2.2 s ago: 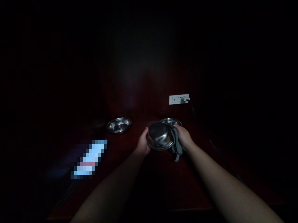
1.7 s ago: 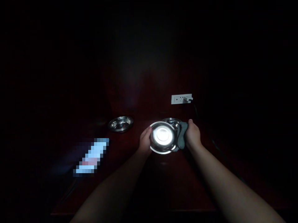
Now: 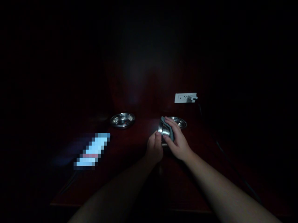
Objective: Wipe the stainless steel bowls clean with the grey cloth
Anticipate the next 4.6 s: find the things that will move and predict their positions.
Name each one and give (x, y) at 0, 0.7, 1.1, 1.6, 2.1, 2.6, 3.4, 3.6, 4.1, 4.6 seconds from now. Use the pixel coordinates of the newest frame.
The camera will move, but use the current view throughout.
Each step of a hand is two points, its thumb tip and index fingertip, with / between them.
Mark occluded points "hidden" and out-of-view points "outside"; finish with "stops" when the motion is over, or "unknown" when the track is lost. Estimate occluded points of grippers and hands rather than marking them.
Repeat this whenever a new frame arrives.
stainless steel bowl: (164, 131) (166, 132) (164, 130) (169, 127) (170, 126) (164, 123) (167, 132) (166, 132) (162, 132) (169, 131)
grey cloth: (169, 128) (172, 130) (171, 140) (170, 142) (174, 142) (173, 132) (170, 137) (170, 137) (162, 128) (172, 132)
left hand: (159, 132)/(166, 136) (157, 132)/(167, 134) (156, 133)/(168, 133) (163, 134)/(172, 133) (175, 156)/(179, 139) (164, 138)/(167, 135) (167, 134)/(169, 132) (165, 132)/(168, 132) (162, 129)/(167, 132) (169, 136)/(169, 144)
right hand: (165, 137)/(165, 121) (174, 126)/(169, 119) (175, 124)/(168, 123) (177, 123)/(166, 125) (181, 121)/(172, 125) (184, 119)/(174, 125) (174, 125)/(175, 124) (176, 126)/(181, 120) (164, 137)/(161, 122) (178, 128)/(172, 118)

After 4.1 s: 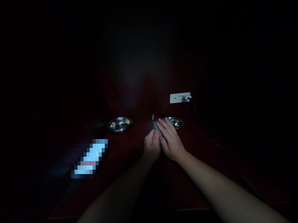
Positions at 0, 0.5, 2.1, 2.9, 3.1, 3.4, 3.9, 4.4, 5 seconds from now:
stainless steel bowl: (158, 133) (165, 131) (167, 134) (169, 133) (169, 132) (166, 132) (169, 133) (167, 132) (170, 134)
grey cloth: (158, 129) (168, 132) (172, 131) (174, 129) (174, 128) (167, 129) (176, 130) (168, 129) (177, 131)
left hand: (158, 130)/(164, 132) (165, 136)/(167, 144) (163, 140)/(170, 142) (175, 146)/(173, 142) (175, 147)/(174, 143) (169, 145)/(171, 140) (176, 148)/(177, 146) (170, 146)/(170, 143) (178, 152)/(176, 145)
right hand: (161, 138)/(157, 123) (173, 127)/(167, 119) (176, 121)/(168, 121) (176, 120)/(169, 120) (177, 121)/(170, 120) (167, 132)/(166, 118) (177, 120)/(170, 122) (167, 132)/(166, 118) (178, 118)/(170, 123)

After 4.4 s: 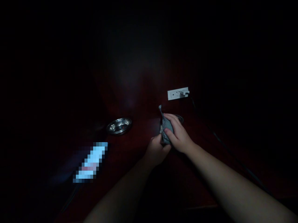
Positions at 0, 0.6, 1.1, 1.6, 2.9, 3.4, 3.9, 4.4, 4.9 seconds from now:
grey cloth: (166, 128) (176, 129) (164, 129) (176, 128) (180, 130) (167, 128) (167, 128) (173, 132) (168, 127)
left hand: (170, 145)/(170, 142) (178, 150)/(176, 143) (171, 144)/(170, 141) (177, 149)/(177, 145) (177, 149)/(180, 146) (172, 145)/(172, 144) (172, 144)/(171, 143) (175, 147)/(172, 145) (166, 136)/(170, 131)
right hand: (165, 130)/(163, 116) (176, 115)/(169, 121) (163, 131)/(161, 117) (174, 118)/(168, 123) (172, 119)/(168, 124) (168, 125)/(164, 116) (165, 129)/(163, 117) (171, 119)/(165, 123) (166, 128)/(163, 119)

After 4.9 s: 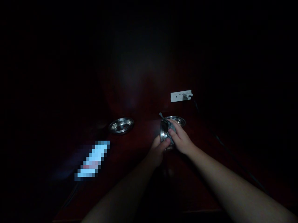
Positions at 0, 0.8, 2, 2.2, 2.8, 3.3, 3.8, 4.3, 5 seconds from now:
grey cloth: (171, 129) (162, 133) (166, 131) (168, 131) (166, 132) (167, 131) (174, 132) (166, 133) (165, 135)
left hand: (169, 138)/(173, 132) (160, 135)/(165, 125) (166, 138)/(171, 135) (167, 139)/(172, 139) (165, 137)/(170, 139) (168, 140)/(172, 137) (178, 149)/(176, 143) (160, 134)/(168, 132) (163, 138)/(172, 133)
right hand: (169, 130)/(166, 120) (165, 134)/(159, 124) (167, 132)/(164, 120) (168, 131)/(164, 120) (166, 133)/(163, 120) (168, 132)/(164, 120) (175, 122)/(168, 121) (165, 134)/(162, 122) (167, 134)/(160, 123)

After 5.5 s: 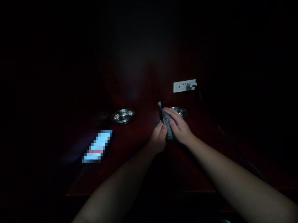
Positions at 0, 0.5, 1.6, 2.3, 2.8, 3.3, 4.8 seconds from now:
left hand: (166, 124)/(174, 120) (167, 126)/(176, 123) (166, 126)/(173, 126) (168, 134)/(172, 130) (172, 135)/(173, 128) (170, 135)/(173, 130) (175, 136)/(174, 132)
right hand: (170, 120)/(163, 110) (172, 118)/(166, 109) (171, 119)/(166, 109) (174, 116)/(168, 108) (174, 115)/(168, 109) (174, 115)/(168, 109) (171, 118)/(169, 109)

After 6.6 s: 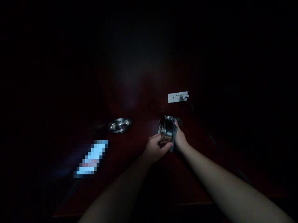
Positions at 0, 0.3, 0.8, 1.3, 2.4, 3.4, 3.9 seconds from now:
stainless steel bowl: (167, 132) (166, 132) (162, 131) (161, 131) (164, 133) stops
grey cloth: (174, 133) (172, 133) (167, 132) (164, 130) (169, 134) (172, 137) (173, 138)
left hand: (172, 144)/(172, 141) (171, 144)/(170, 142) (169, 144)/(168, 143) (165, 143)/(164, 146) (170, 144)/(167, 143) (169, 143)/(166, 146) (169, 143)/(164, 147)
right hand: (175, 121)/(167, 125) (174, 122)/(167, 123) (169, 125)/(166, 121) (164, 131)/(163, 118) (168, 124)/(163, 123) (169, 123)/(164, 125) (170, 122)/(164, 126)

